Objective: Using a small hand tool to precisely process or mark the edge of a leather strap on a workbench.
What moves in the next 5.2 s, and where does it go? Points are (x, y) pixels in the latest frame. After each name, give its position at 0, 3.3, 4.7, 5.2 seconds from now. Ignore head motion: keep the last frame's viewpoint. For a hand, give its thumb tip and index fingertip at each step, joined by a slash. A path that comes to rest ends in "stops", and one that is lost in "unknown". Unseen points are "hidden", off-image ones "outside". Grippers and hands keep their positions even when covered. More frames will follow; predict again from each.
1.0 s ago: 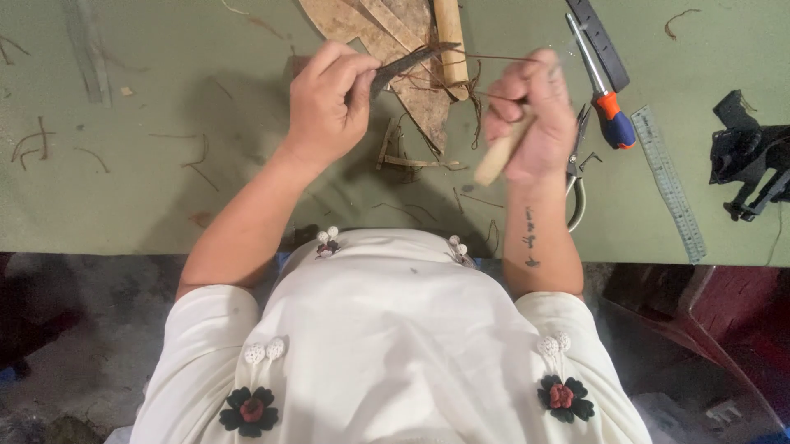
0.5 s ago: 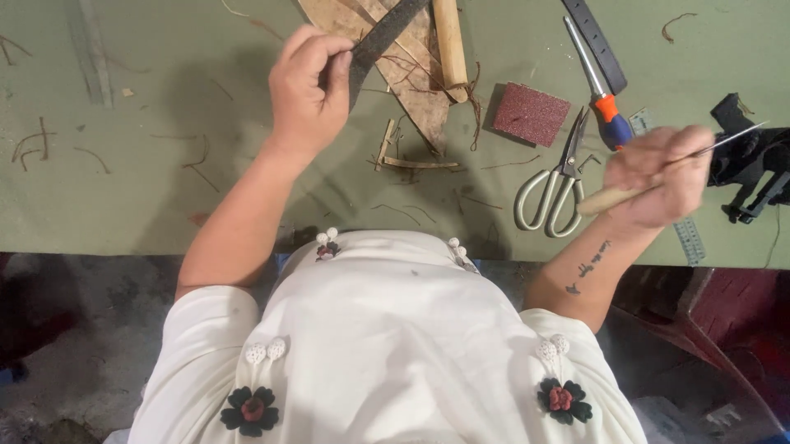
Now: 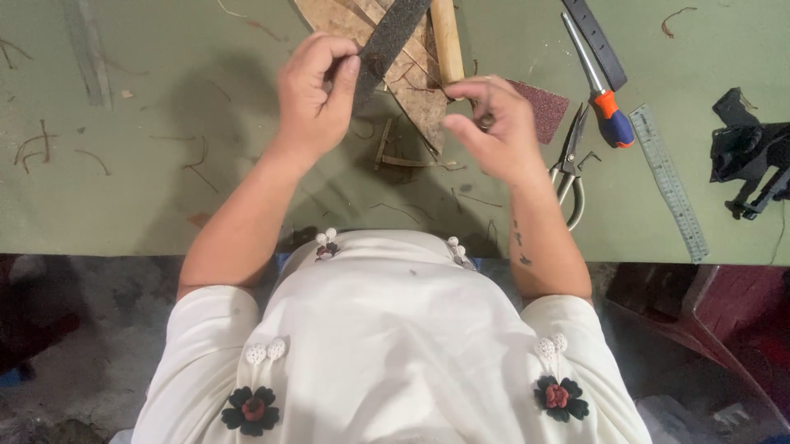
brown leather strap: (390, 35) hidden (487, 84) (455, 79)
wooden-handled awl: (485, 120) (684, 234) (516, 113) (524, 120)
long brown thread: (420, 86) hidden hidden (360, 135)
right hand: (447, 113)/(448, 91) (699, 200)/(704, 197) (547, 55)/(539, 60) (539, 92)/(575, 70)

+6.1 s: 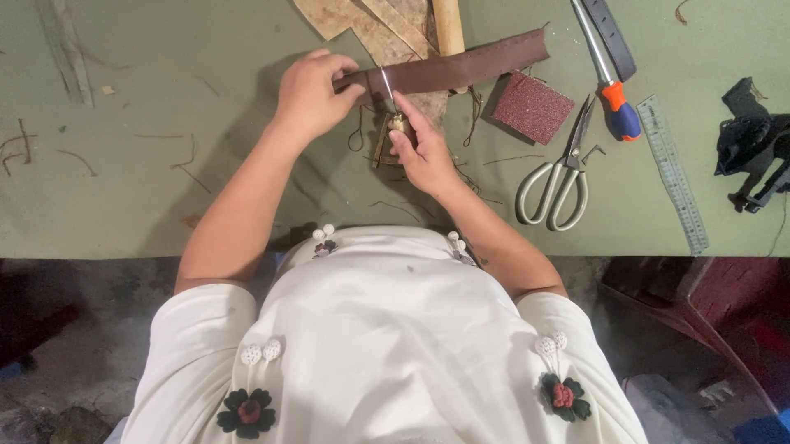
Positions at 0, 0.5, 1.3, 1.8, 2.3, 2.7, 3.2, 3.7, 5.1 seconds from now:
brown leather strap: (441, 73) (443, 73) (444, 72) (446, 72) (452, 73) (457, 72) (459, 75) (470, 74) (467, 72)
wooden-handled awl: (397, 121) (396, 126) (395, 124) (395, 123) (398, 124) (400, 126) (402, 128) (414, 126) (428, 120)
long brown thread: (357, 133) (355, 131) (356, 130) (354, 136) (316, 74) (316, 75) (317, 74) (388, 78) hidden
left hand: (360, 87)/(357, 72) (358, 78)/(365, 76) (359, 80)/(373, 71) (378, 70)/(376, 72) (382, 75)/(378, 80) (386, 79)/(383, 82) (391, 81)/(388, 86) (374, 78)/(375, 63) unknown
right hand: (395, 132)/(397, 94) (393, 133)/(394, 97) (392, 131)/(390, 97) (393, 132)/(392, 96) (395, 130)/(394, 97) (398, 131)/(397, 98) (401, 132)/(400, 97) (408, 136)/(409, 117) (422, 124)/(412, 120)

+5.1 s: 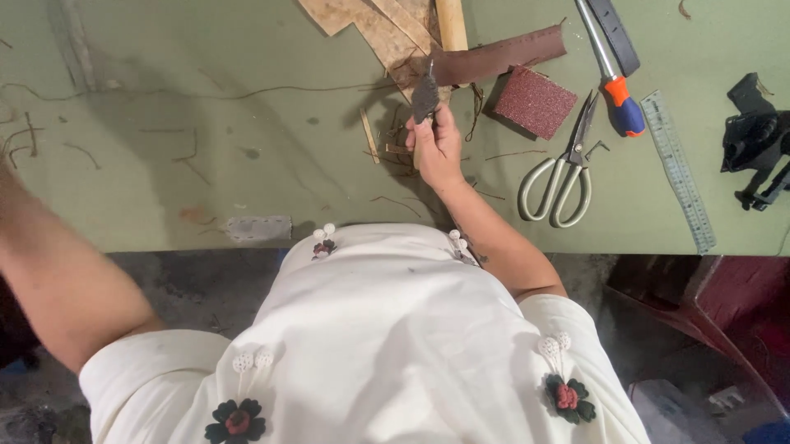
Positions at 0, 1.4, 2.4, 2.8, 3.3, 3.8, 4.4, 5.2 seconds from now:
brown leather strap: (469, 65) (474, 73) (462, 73) (460, 74) (456, 76) (459, 76) stops
wooden-handled awl: (430, 113) (411, 116) (408, 110) (403, 105) (406, 109) (406, 108) (407, 107) (411, 116)
long brown thread: hidden (210, 96) (211, 96) (211, 98) (208, 97) (236, 45) (219, 70) (218, 69)
right hand: (424, 117)/(415, 113) (404, 117)/(407, 88) (403, 116)/(404, 85) (395, 114)/(399, 62) (393, 112)/(392, 72) (393, 109)/(392, 71) (394, 111)/(408, 62) (398, 121)/(404, 100)

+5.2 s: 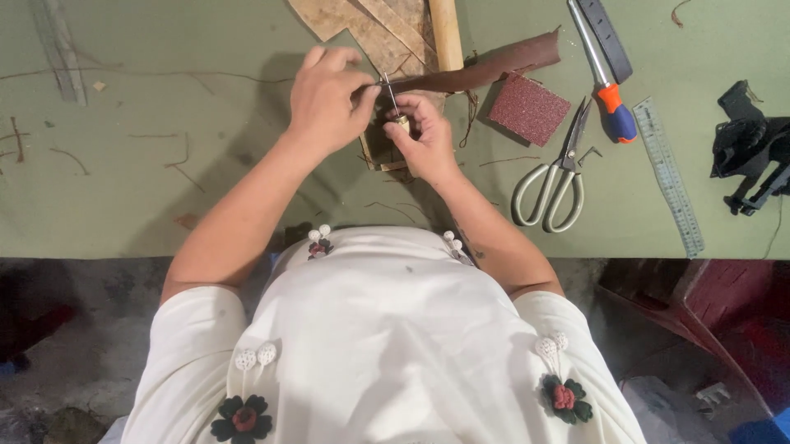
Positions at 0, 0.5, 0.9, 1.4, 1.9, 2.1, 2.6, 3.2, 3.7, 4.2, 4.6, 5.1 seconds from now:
long brown thread: (204, 73) (201, 72) (201, 71) (201, 71) (198, 73) (196, 71) (204, 73) (197, 72) (203, 49) stops
left hand: (373, 86)/(372, 89) (366, 82)/(378, 98) (377, 56)/(376, 71) (354, 63)/(359, 71) (359, 77)/(363, 86) (353, 76)/(357, 83) (339, 80)/(340, 85) (331, 78)/(329, 63) (384, 83)/(385, 76) (389, 79)/(393, 80) stops
right hand: (388, 125)/(395, 104) (388, 121)/(391, 103) (386, 121)/(388, 102) (386, 119)/(388, 100) (385, 110)/(386, 67) (387, 110)/(388, 69) (385, 112)/(384, 72) (390, 112)/(414, 58) (394, 116)/(417, 60) (399, 116)/(415, 63) (398, 116)/(416, 61) (394, 115)/(427, 62)

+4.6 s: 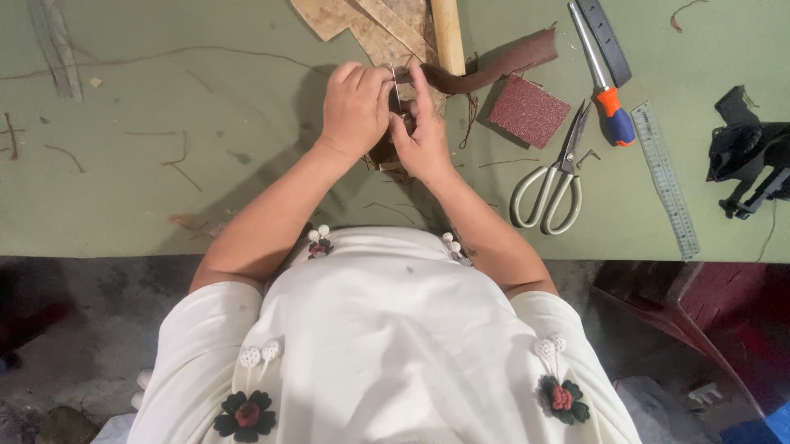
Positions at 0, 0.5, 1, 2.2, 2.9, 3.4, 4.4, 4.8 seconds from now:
brown leather strap: (457, 84) (462, 85) (460, 78) (456, 78) (453, 80) (454, 80) (455, 75) (397, 15)
wooden-handled awl: (402, 117) (406, 116) (404, 115) (412, 129) (412, 130) (410, 120) (739, 218) (664, 203)
long brown thread: (204, 48) (204, 48) (199, 49) (197, 51) (198, 52) (194, 51) (561, 130) (522, 140)
left hand: (387, 80)/(389, 82) (386, 77)/(388, 79) (383, 66)/(381, 79) (383, 65)/(381, 75) (387, 65)/(386, 71) (386, 68)/(391, 73) (383, 64)/(386, 71) (304, 21)/(314, 23)
right hand: (398, 117)/(417, 62) (395, 116)/(428, 64) (395, 113)/(393, 81) (403, 125)/(400, 87) (400, 125)/(392, 108) (401, 112)/(392, 106) outside (654, 190)/(657, 184)

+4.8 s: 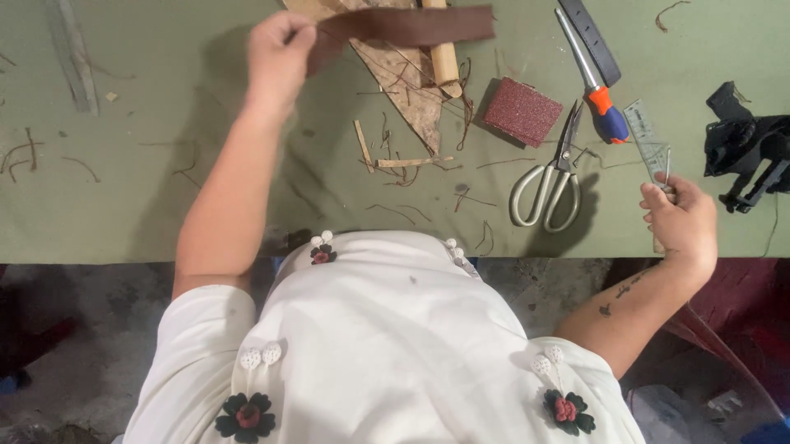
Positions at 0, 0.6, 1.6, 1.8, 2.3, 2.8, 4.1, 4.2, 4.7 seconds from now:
brown leather strap: (395, 26) (353, 49) (357, 44) (340, 46) (324, 47) (325, 50) (328, 39) (328, 39) (354, 46)
wooden-handled awl: (664, 197) (474, 111) (415, 89) (416, 92) (494, 158) (642, 186) (416, 126) (414, 126) (412, 137)
long brown thread: (518, 138) (413, 89) (387, 83) (387, 91) (433, 135) (521, 126) (597, 154) stops
left hand: (308, 35)/(317, 36) (361, 77)/(358, 64) (377, 86)/(380, 79) (380, 95)/(383, 95) (383, 98)/(387, 95) (383, 95)/(386, 92) (386, 74)/(394, 63) (386, 75)/(391, 69) (366, 85)/(379, 84)
right hand: (653, 185)/(656, 179) (453, 112)/(453, 97) (387, 83)/(385, 82) (388, 86)/(385, 86) (468, 158)/(468, 161) (640, 157)/(642, 162) (411, 134)/(413, 101) (409, 134)/(412, 102) (406, 145)/(408, 116)

